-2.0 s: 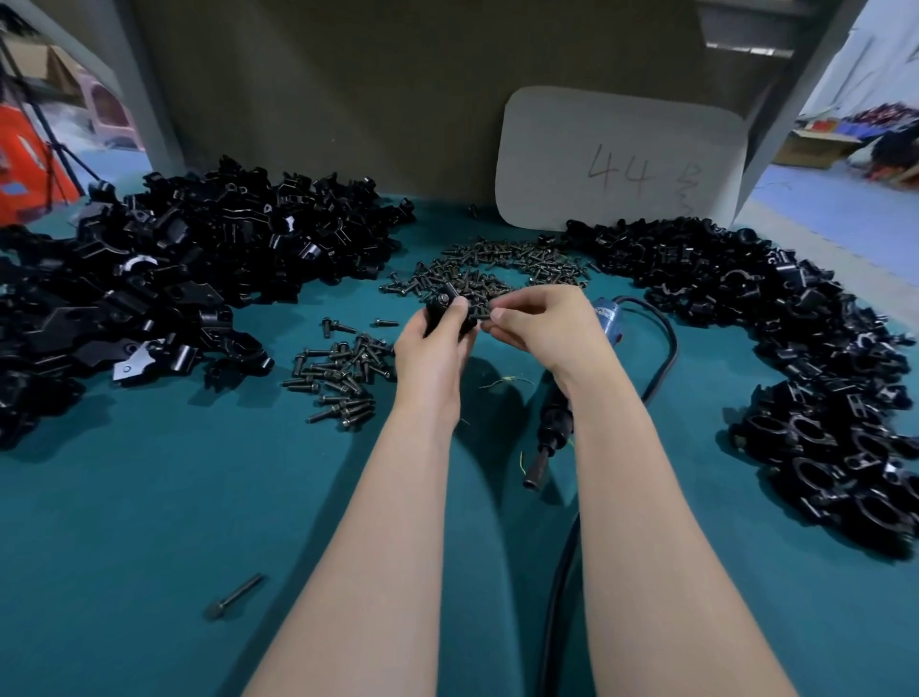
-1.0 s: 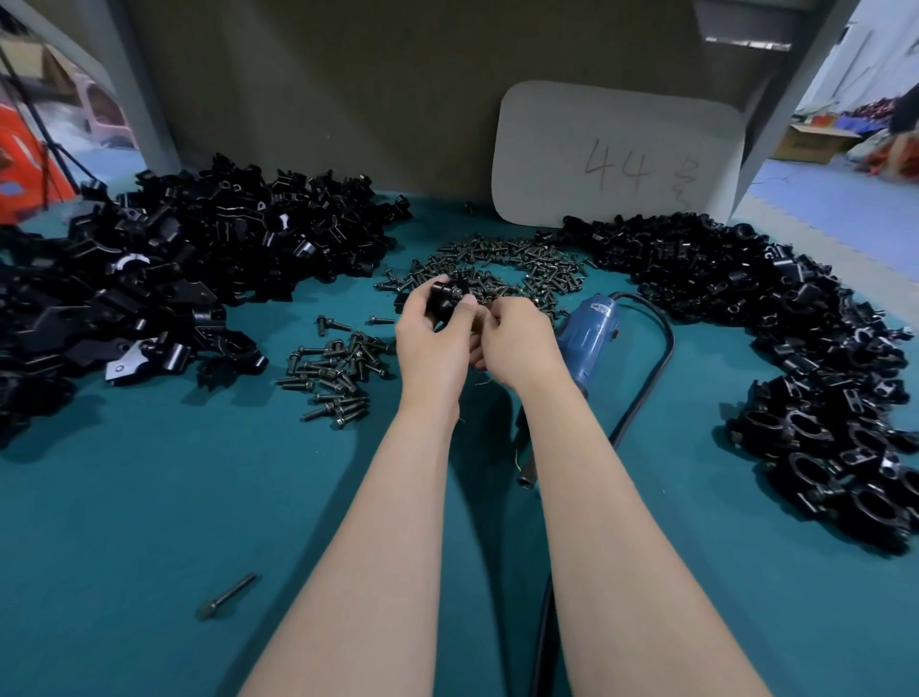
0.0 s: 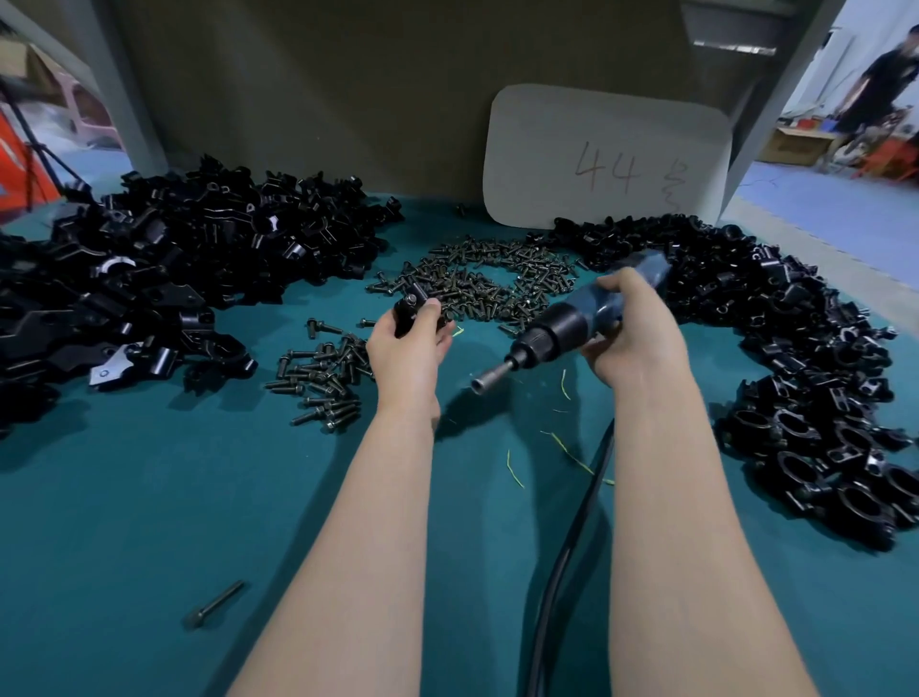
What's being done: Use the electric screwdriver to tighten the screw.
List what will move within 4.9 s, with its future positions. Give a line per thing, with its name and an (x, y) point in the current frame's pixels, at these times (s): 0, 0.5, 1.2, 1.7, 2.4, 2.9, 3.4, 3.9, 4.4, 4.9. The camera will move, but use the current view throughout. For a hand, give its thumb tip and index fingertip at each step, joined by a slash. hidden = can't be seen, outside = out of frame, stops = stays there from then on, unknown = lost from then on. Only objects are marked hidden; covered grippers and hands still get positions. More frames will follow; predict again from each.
blue corded electric screwdriver: (582, 316) (614, 323) (618, 322) (615, 318) (614, 319) (619, 319) (625, 319) (614, 312) (613, 300) (615, 298)
left hand: (431, 302)/(422, 300) (437, 308)/(434, 314) (434, 310)/(423, 313) (438, 309)/(423, 312) (430, 311)/(414, 311) (426, 306)/(428, 307) (429, 301)/(428, 306) (427, 302)/(428, 306) (425, 296)/(424, 298) (422, 295)/(401, 300)
right hand: (586, 286)/(598, 290) (654, 266)/(632, 294) (653, 276)/(648, 306) (640, 273)/(634, 306) (646, 274)/(640, 305) (655, 275)/(649, 304) (662, 277)/(655, 305) (650, 271)/(642, 298) (646, 263)/(636, 290) (646, 257)/(636, 284)

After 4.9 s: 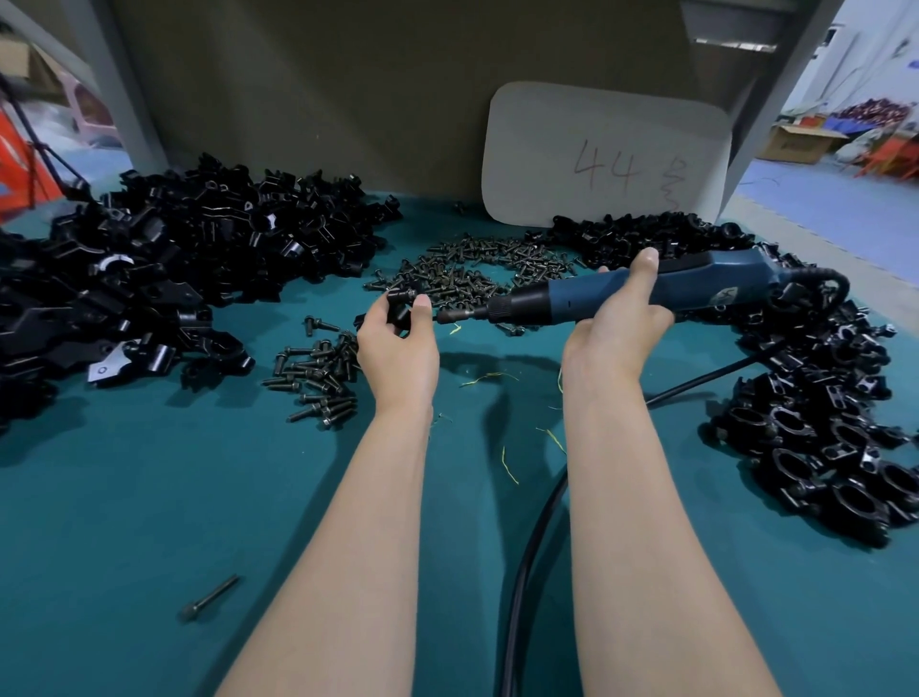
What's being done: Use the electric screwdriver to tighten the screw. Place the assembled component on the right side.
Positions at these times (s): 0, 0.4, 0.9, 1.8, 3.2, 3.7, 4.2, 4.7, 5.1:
blue corded electric screwdriver: (609, 295) (604, 298) (597, 294) (597, 279) (603, 284) (606, 290) (612, 312) (561, 359) (555, 355)
left hand: (419, 292)/(399, 297) (417, 293)/(420, 296) (411, 295)/(414, 298) (411, 298)/(412, 310) (415, 307)/(414, 320) (419, 303)/(420, 320) (392, 297)/(404, 308) (427, 290)/(425, 287) (442, 291)/(435, 284)
right hand: (643, 255)/(633, 281) (645, 251)/(640, 283) (644, 251)/(648, 276) (640, 243)/(646, 247) (656, 232)/(641, 239) (662, 240)/(646, 249) (694, 251)/(658, 279) (557, 318)/(648, 316) (490, 277)/(498, 263)

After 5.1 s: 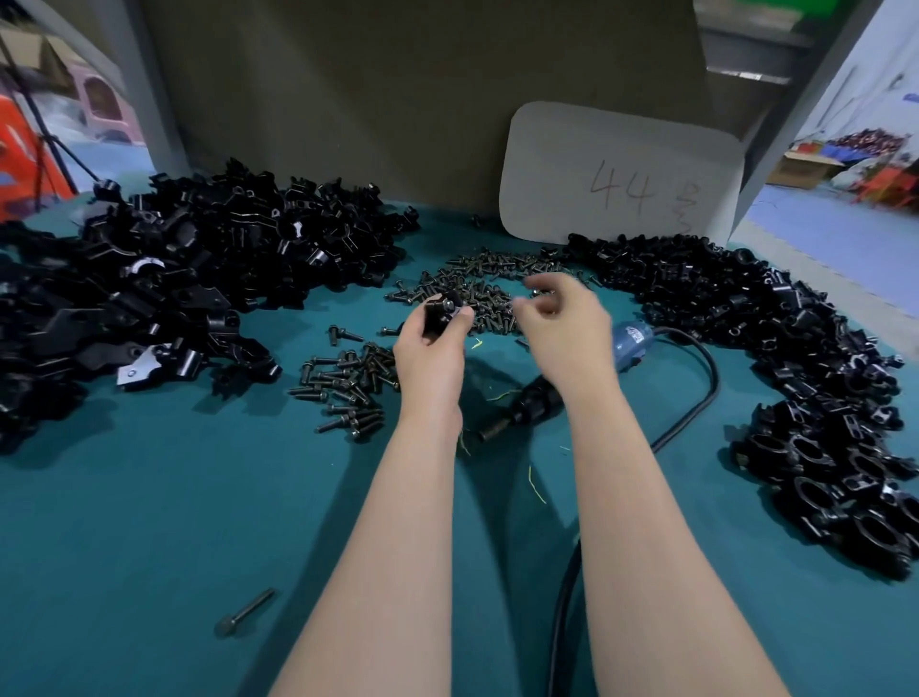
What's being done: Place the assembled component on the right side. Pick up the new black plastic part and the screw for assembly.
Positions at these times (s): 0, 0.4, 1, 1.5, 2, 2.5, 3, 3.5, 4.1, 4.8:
black plastic clamp: (441, 316) (417, 320) (407, 309) (415, 314) (415, 315) (424, 311) (448, 315) stops
left hand: (469, 307)/(464, 300) (434, 311)/(425, 302) (418, 300)/(416, 308) (433, 305)/(429, 313) (427, 308)/(426, 314) (432, 299)/(437, 306) (464, 305)/(464, 305) (471, 309)/(470, 304) (472, 304)/(453, 284) (474, 303)/(460, 290)
right hand: (517, 296)/(524, 281) (458, 316)/(451, 310) (457, 348)/(448, 321) (468, 335)/(478, 318) (467, 341)/(470, 335) (483, 323)/(477, 315) (498, 318)/(493, 311) (490, 326)/(487, 320) (487, 314)/(486, 315) (489, 311)/(486, 330)

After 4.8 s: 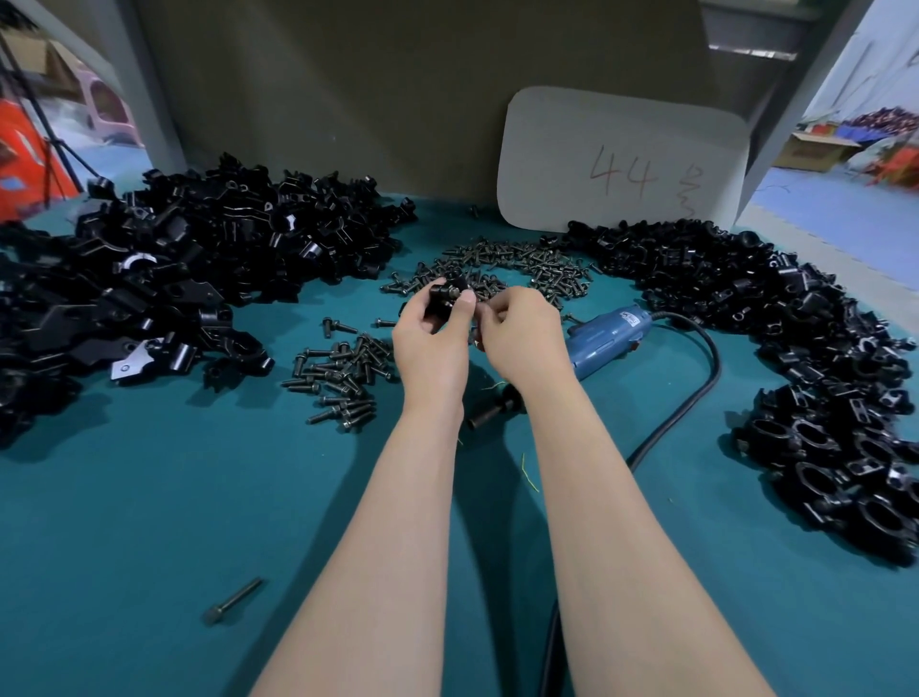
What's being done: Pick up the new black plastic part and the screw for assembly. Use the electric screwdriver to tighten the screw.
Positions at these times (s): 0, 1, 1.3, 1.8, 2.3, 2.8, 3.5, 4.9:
black plastic clamp: (445, 302) (449, 294) (448, 306) (424, 313) (424, 316) (422, 318) (422, 318) (429, 326)
blue corded electric screwdriver: (577, 359) (577, 359) (567, 363) (612, 326) (603, 328) (619, 317) (627, 312) (635, 286)
small metal screw: (478, 308) (485, 303) (475, 314) (450, 316) (450, 319) (452, 328) (453, 330) hidden
left hand: (466, 292)/(453, 279) (470, 288)/(456, 271) (458, 297)/(455, 300) (431, 297)/(434, 303) (431, 299)/(432, 307) (435, 303)/(440, 312) (441, 301)/(440, 311) (446, 310)/(448, 328)
right hand: (483, 299)/(481, 319) (506, 273)/(505, 327) (552, 337)/(636, 298) (674, 271)/(629, 285) (667, 269)/(620, 282) (665, 260)/(646, 283) (690, 265)/(670, 293) (714, 241)/(680, 240)

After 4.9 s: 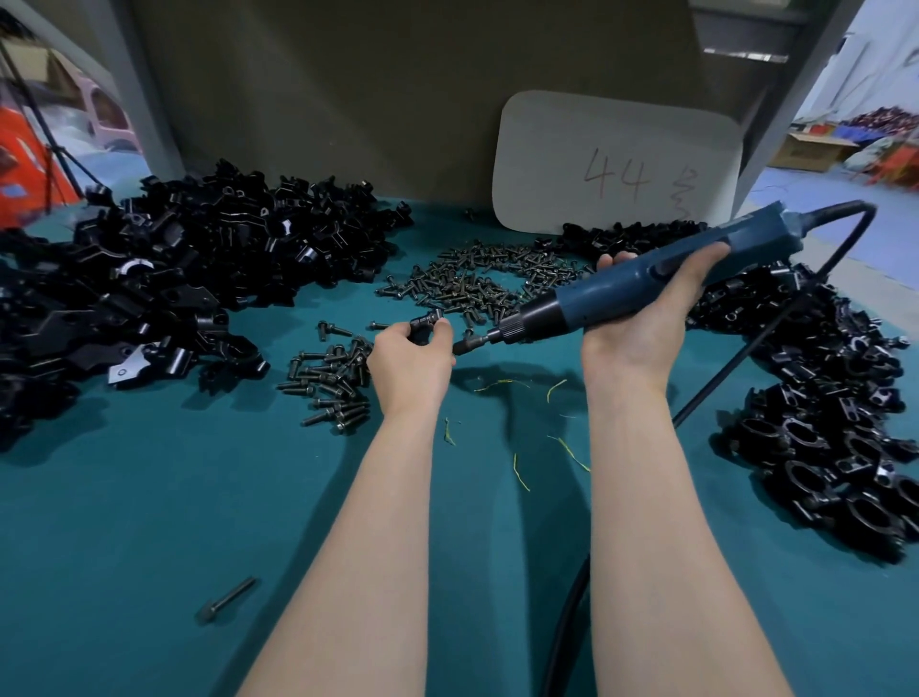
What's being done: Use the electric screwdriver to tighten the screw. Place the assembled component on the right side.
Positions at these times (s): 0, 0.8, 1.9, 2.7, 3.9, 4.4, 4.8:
black plastic clamp: (424, 329) (416, 330) (414, 320) (423, 308) (428, 314) (441, 314) (440, 313)
blue corded electric screwdriver: (625, 287) (613, 301) (632, 318) (570, 372) stops
left hand: (440, 313)/(442, 331) (433, 316)/(431, 337) (430, 306)/(432, 321) (447, 301)/(436, 293) (449, 305)/(447, 304) (449, 302)/(453, 305) (458, 303)/(458, 302)
right hand: (701, 242)/(670, 242) (659, 249)/(655, 251) (720, 269)/(721, 294) (518, 290)/(537, 281) (487, 316)/(477, 308) (484, 325)/(477, 318) (478, 317)/(473, 316)

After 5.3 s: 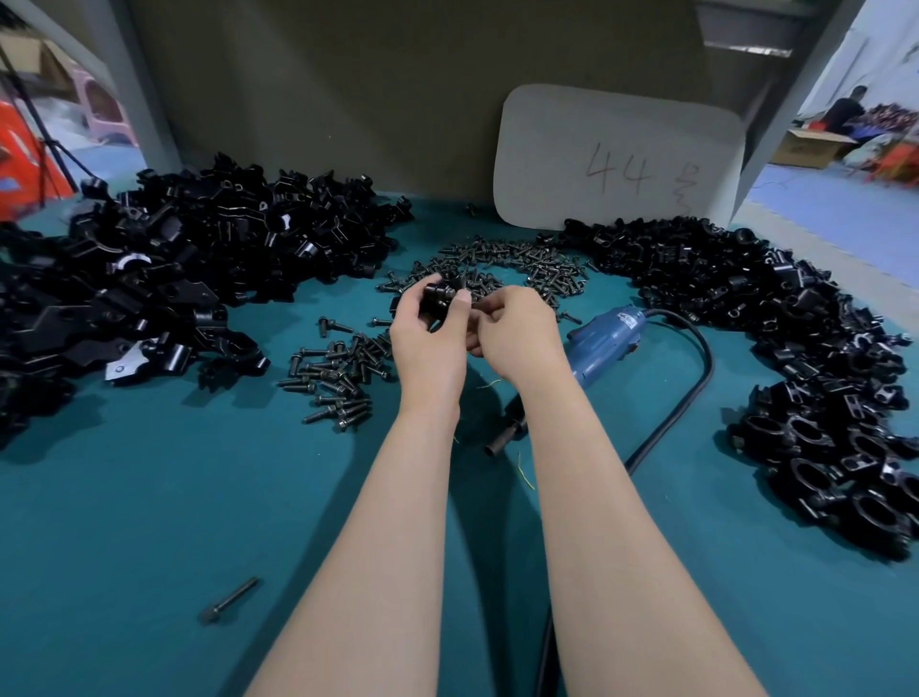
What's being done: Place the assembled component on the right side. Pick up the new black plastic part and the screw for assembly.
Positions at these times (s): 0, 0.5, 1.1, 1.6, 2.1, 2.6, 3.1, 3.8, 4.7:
black plastic clamp: (439, 302) (445, 301) (443, 302) (444, 304) (431, 309) (432, 312) (425, 317) (420, 317) (408, 318)
blue corded electric screwdriver: (577, 366) (577, 366) (577, 366) (569, 373) (605, 330) (606, 339) (613, 326) (620, 315) (616, 281)
small metal screw: (474, 308) (479, 308) (479, 305) (470, 309) (459, 312) (460, 316) (456, 326) hidden hidden
left hand: (459, 289)/(443, 271) (463, 286)/(451, 274) (463, 290)/(453, 283) (454, 291)/(456, 297) (444, 295)/(445, 301) (445, 299)/(447, 306) (444, 303)/(443, 310) (442, 301)/(441, 310) (428, 303)/(430, 318)
right hand: (479, 309)/(472, 320) (479, 302)/(478, 317) (478, 295)/(481, 317) (555, 341)/(628, 328) (621, 272)/(620, 292) (658, 265)/(619, 292) (627, 274)/(629, 298) (672, 261)/(657, 290) (667, 228)/(673, 244)

